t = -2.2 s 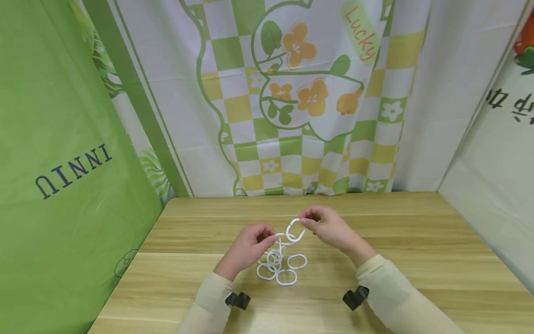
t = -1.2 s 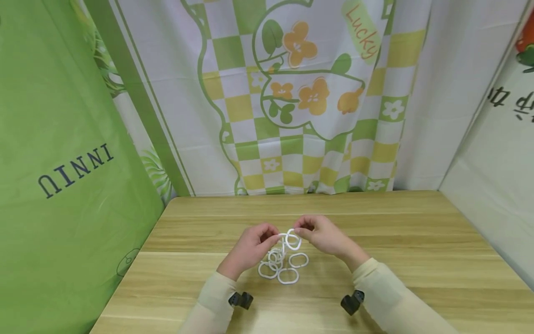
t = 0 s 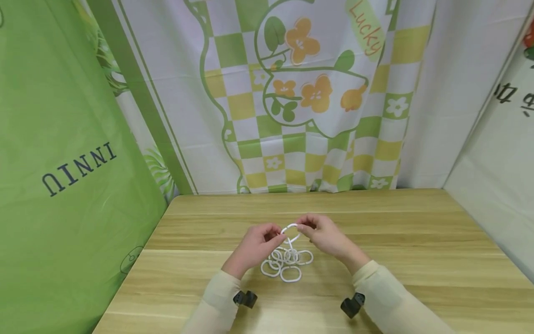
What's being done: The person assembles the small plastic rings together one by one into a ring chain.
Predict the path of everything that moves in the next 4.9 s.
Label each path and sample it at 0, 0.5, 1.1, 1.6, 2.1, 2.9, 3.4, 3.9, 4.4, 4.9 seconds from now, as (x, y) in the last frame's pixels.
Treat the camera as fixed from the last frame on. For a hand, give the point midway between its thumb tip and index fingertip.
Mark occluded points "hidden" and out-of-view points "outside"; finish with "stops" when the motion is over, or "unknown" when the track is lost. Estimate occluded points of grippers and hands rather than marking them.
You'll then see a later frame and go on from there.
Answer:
white plastic ring: (290, 233) (285, 233) (284, 232) (286, 234) (288, 237) (290, 239) (296, 244) (301, 246) (302, 249) (300, 252)
white plastic ring: (304, 257) (304, 257) (303, 257) (308, 264) (310, 266) (311, 238) (307, 237) (306, 241) (305, 241) (299, 233)
left hand: (288, 236) (283, 231) (281, 231) (283, 232) (284, 235) (288, 238) (294, 241) (298, 244) (299, 246) (298, 242)
right hand: (299, 226) (298, 230) (301, 249) (303, 254) (308, 256) (314, 228) (310, 227) (309, 231) (309, 231) (307, 226)

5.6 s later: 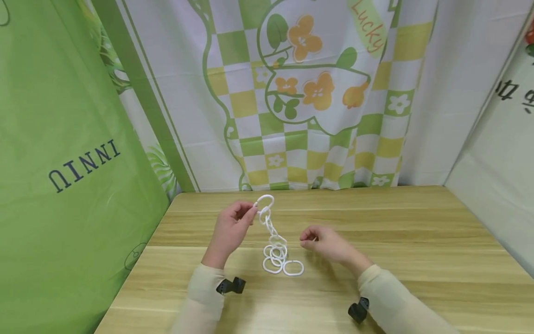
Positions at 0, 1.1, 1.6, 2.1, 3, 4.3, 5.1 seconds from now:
white plastic ring chain: (273, 239) (263, 248) (271, 251) (276, 253) (281, 256) (282, 258) (246, 241)
white plastic ring: (265, 216) (266, 230) hidden hidden hidden hidden hidden
white plastic ring: (264, 204) (269, 219) (286, 231) (292, 237) (301, 246) (292, 248) (243, 220)
white plastic ring: (293, 268) (300, 277) (304, 275) (310, 258) (304, 246) (296, 236) (245, 206)
left hand: (261, 209) (265, 218) (283, 230) (290, 234) (298, 241) (294, 237) (241, 206)
right hand: (305, 241) (303, 267) (306, 264) (314, 247) (309, 235) (305, 227) (281, 243)

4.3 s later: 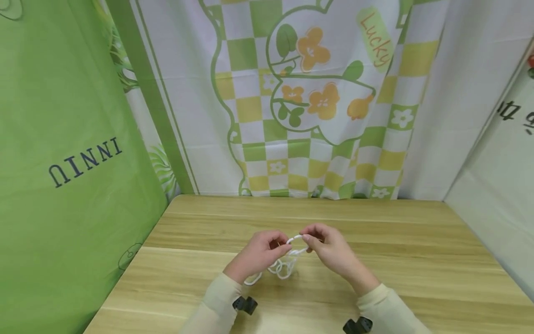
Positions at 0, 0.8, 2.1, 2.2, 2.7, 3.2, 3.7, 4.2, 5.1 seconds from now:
white plastic ring chain: (281, 265) (247, 247) (262, 259) (264, 259) (268, 260) (271, 261) (279, 261) (286, 261) (297, 257)
white plastic ring: (292, 255) (245, 225) (274, 241) (275, 240) (277, 243) hidden hidden hidden (312, 241)
white plastic ring: (297, 244) (249, 212) (280, 228) (281, 228) (283, 231) (288, 234) (300, 238) (305, 240) hidden
white plastic ring: (271, 260) (271, 260) (288, 259) (290, 251) (299, 230) (300, 228) (308, 233) (310, 238) (323, 224)
left hand: (294, 244) (243, 211) (275, 225) (277, 226) (278, 227) (285, 232) (297, 235) (302, 235) (282, 260)
right hand: (305, 235) (280, 250) (290, 247) (293, 241) (304, 220) (305, 218) (314, 224) (317, 228) (333, 219)

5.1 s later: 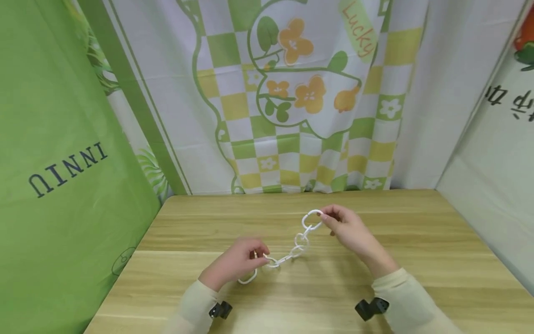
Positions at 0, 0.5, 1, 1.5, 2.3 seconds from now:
white plastic ring chain: (289, 254) (288, 255) (303, 247) stops
white plastic ring: (301, 242) (310, 238) (335, 234) (326, 248) (328, 251)
white plastic ring: (303, 237) (316, 231) (344, 225) (343, 247) (343, 252)
white plastic ring: (313, 220) (325, 214) (358, 211) (377, 243) (374, 252)
left hand: (273, 258) (256, 282) (235, 268) (233, 257) (232, 250)
right hand: (322, 215) (335, 211) (365, 210) (387, 242) (392, 247)

